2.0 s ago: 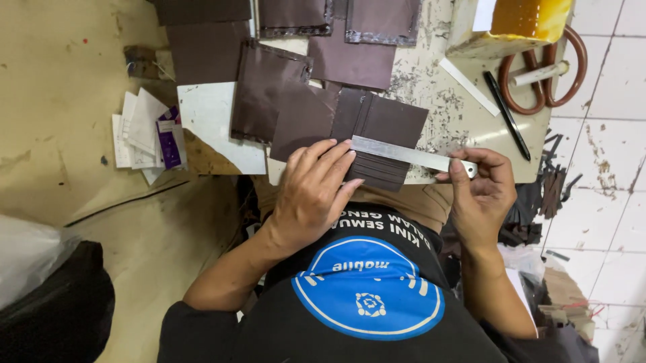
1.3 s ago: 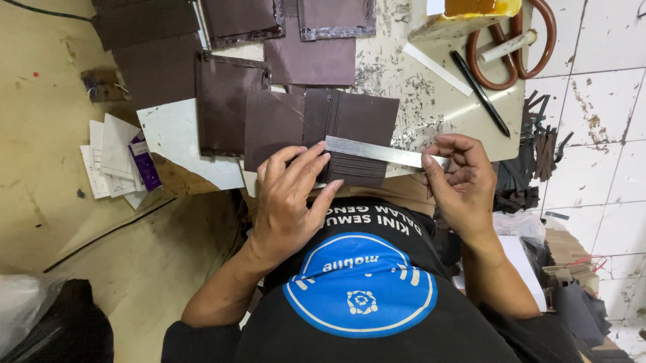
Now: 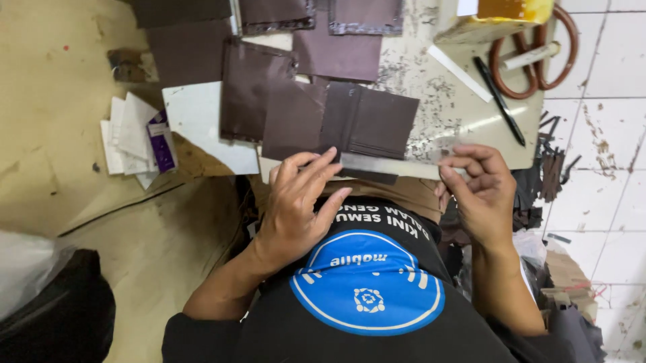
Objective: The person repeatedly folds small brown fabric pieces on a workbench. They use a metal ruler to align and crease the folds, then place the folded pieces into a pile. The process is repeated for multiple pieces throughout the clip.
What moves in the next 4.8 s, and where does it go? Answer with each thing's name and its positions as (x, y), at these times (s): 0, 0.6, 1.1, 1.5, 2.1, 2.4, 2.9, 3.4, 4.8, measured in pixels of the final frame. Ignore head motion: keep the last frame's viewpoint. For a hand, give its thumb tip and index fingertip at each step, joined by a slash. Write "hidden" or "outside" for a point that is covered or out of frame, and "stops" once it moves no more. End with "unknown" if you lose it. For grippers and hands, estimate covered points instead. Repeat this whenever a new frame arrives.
metal ruler: (400, 167) (395, 178) (393, 177) (394, 176) (398, 175) (400, 175) (402, 176) (400, 177) (455, 115)
left hand: (349, 191)/(341, 166) (344, 204)/(339, 182) (346, 202)/(341, 179) (347, 203)/(341, 180) (344, 204)/(338, 183) (343, 205)/(337, 184) (353, 207)/(348, 184) (355, 207)/(350, 185) (362, 179)/(365, 168)
right hand: (446, 168)/(457, 149) (437, 180)/(450, 165) (434, 175)/(450, 161) (434, 177)/(448, 163) (434, 176)/(449, 164) (438, 176)/(454, 165) (440, 177)/(457, 165) (441, 177)/(456, 164) (484, 150)/(506, 134)

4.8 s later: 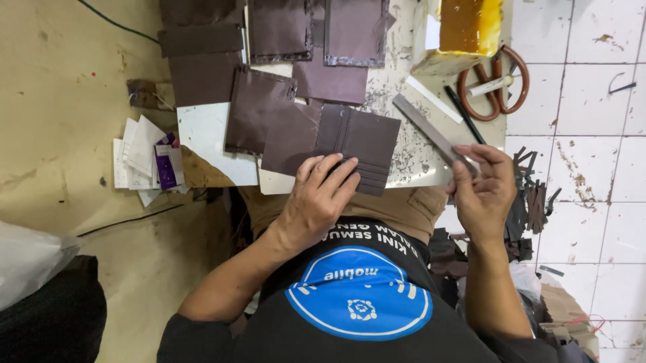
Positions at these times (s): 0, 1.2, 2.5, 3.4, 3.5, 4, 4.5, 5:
metal ruler: (434, 135) (428, 117) stops
brown wallet panel with lining: (333, 144) (372, 175) (441, 160) (437, 161) (435, 164) (429, 177) (501, 183) (497, 188)
left hand: (354, 186)/(357, 176) (364, 172)/(367, 166) (421, 170)/(425, 158) (423, 171)/(425, 159) (423, 172)/(427, 159) (421, 173)/(425, 161) (421, 182)/(424, 165) (420, 189)/(426, 169)
right hand: (460, 161)/(477, 147) (397, 190)/(404, 125) (451, 170)/(461, 169) (445, 173)/(455, 170) (443, 173)/(453, 170) (447, 186)/(460, 179) (546, 201)/(574, 171) (542, 203)/(570, 186)

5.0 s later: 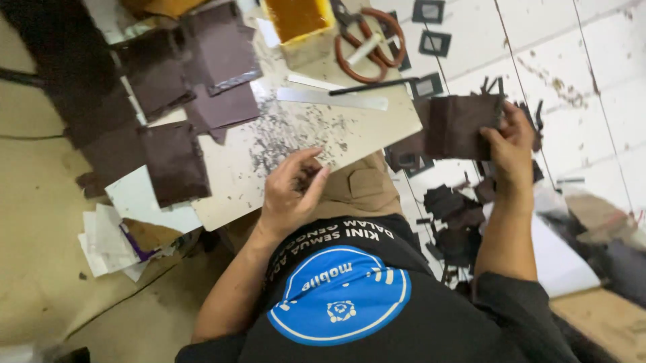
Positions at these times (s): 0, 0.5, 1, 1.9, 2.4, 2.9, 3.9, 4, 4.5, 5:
metal ruler: (332, 99) (332, 99) (332, 99) (332, 99) (332, 99) (335, 101) (337, 107) (337, 106) (344, 93) (256, 132)
brown wallet panel with lining: (459, 128) (418, 171) (446, 146) (446, 146) (446, 146) (446, 146) hidden hidden hidden hidden
brown fabric lining with leather strip: (109, 141) (109, 141) (109, 141) (109, 141) (109, 141) outside (268, 142) (267, 142) (263, 137) (263, 136)
left hand: (327, 170)/(321, 151) (332, 175)/(327, 156) (333, 175)/(326, 158) (312, 209)/(306, 177) (62, 137)/(34, 143) outside (253, 159)/(258, 145) (249, 157)/(256, 144) (248, 155)/(242, 138) (209, 165)/(203, 154)
right hand: (484, 129)/(503, 101) (434, 171)/(441, 154) (517, 146)/(534, 128) (279, 149)/(273, 102) (334, 114)/(330, 83) (351, 119)/(340, 97) (370, 140)/(354, 118) (371, 137)/(355, 120) (384, 89)/(391, 75) (281, 116)/(268, 109)

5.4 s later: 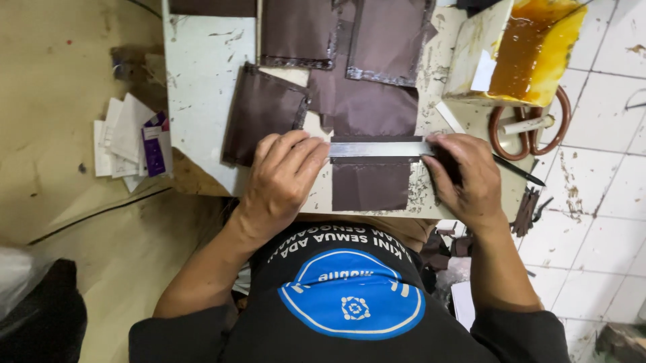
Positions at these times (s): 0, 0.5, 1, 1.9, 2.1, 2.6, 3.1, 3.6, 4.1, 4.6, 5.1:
brown card-slot panel: (264, 115) (264, 115) (264, 115) (260, 127) (298, 167) (375, 252) (379, 220) (379, 201) (378, 196) (375, 196) (369, 196)
left hand: (327, 157)/(329, 147) (327, 155)/(331, 146) (320, 156)/(326, 149) (241, 127)/(229, 110) (277, 189)/(259, 165) (337, 260)/(328, 214) (331, 213)/(324, 222) (334, 181)/(323, 192) (334, 174)/(321, 188) stops
right hand: (423, 154)/(436, 138) (424, 155)/(437, 136) (423, 154)/(437, 136) (441, 166)/(462, 152) (359, 247)/(381, 247) (424, 298)/(461, 301) (429, 215)/(461, 187) (419, 187)/(459, 156) (417, 178)/(458, 146) (418, 177)/(457, 145) (415, 177)/(462, 146)

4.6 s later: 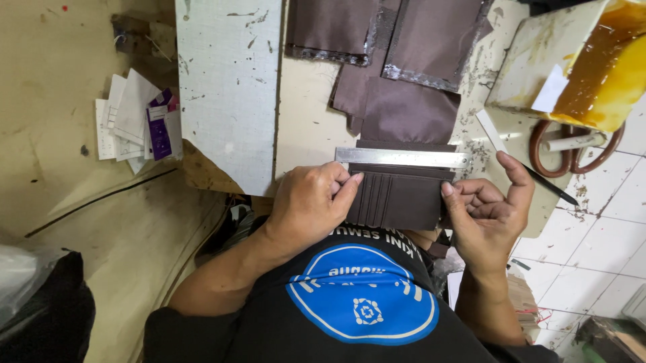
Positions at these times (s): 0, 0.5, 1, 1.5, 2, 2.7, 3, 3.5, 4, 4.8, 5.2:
metal ruler: (401, 157) (401, 157) (401, 157) (401, 157) (402, 164) (492, 170) (496, 179) (490, 170) stops
brown fabric lining with leather strip: (406, 142) (406, 142) (406, 142) (406, 142) (406, 142) (406, 152) (417, 186) (369, 197) (356, 203) (359, 210) (361, 216)
brown card-slot panel: (397, 200) (391, 199) (389, 196) (390, 196) (393, 199) (393, 199) (393, 199) (368, 181) (361, 188) (363, 200) (367, 207)
left hand: (359, 177)/(342, 193) (355, 178)/(346, 189) (355, 178)/(344, 192) (358, 183)/(362, 174) (342, 172)/(339, 151) (406, 149)/(437, 132) (420, 197)/(445, 190) (334, 262)/(358, 261) (340, 233)/(329, 200) (353, 225)/(331, 199) (347, 189)/(369, 162)
right hand: (450, 188)/(498, 158) (445, 187)/(503, 158) (444, 185)/(500, 156) (440, 185)/(481, 168) (477, 190)/(525, 174) (513, 217)/(559, 207) (507, 216)/(544, 207) (426, 236)/(438, 218) (355, 194)/(413, 133) (333, 143)/(373, 65) (371, 173)/(404, 103)

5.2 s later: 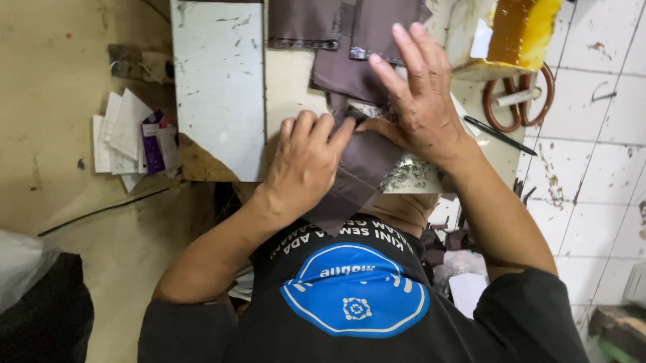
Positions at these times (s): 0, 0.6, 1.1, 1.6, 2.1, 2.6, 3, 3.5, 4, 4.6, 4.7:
brown fabric lining with leather strip: (353, 171) (346, 171) (356, 172) (363, 180) (364, 182) (358, 177) (355, 172) (353, 169) (350, 173) (365, 175) (365, 175)
brown card-slot panel: (357, 163) (350, 164) (357, 167) (366, 172) (365, 176) (359, 171) (356, 166) (354, 164) (350, 168) (368, 170) (368, 170)
left hand: (337, 146)/(353, 119) (300, 115)/(305, 101) (331, 132)/(306, 86) (340, 174)/(300, 112) (335, 158)/(306, 104) (312, 143)/(307, 112) (322, 136)/(312, 104) (322, 133)/(307, 96) (347, 158)/(354, 126) (355, 166)/(326, 110) (325, 156)/(291, 106)
right hand: (357, 129)/(374, 57) (346, 162)/(362, 108) (426, 126)/(376, 47) (509, 102)/(440, 40) (388, 176)/(401, 133) (392, 154)/(410, 121) (392, 150)/(405, 120) (392, 150)/(403, 120) (352, 191)/(364, 130) (398, 182)/(431, 114) (369, 193)/(396, 112)

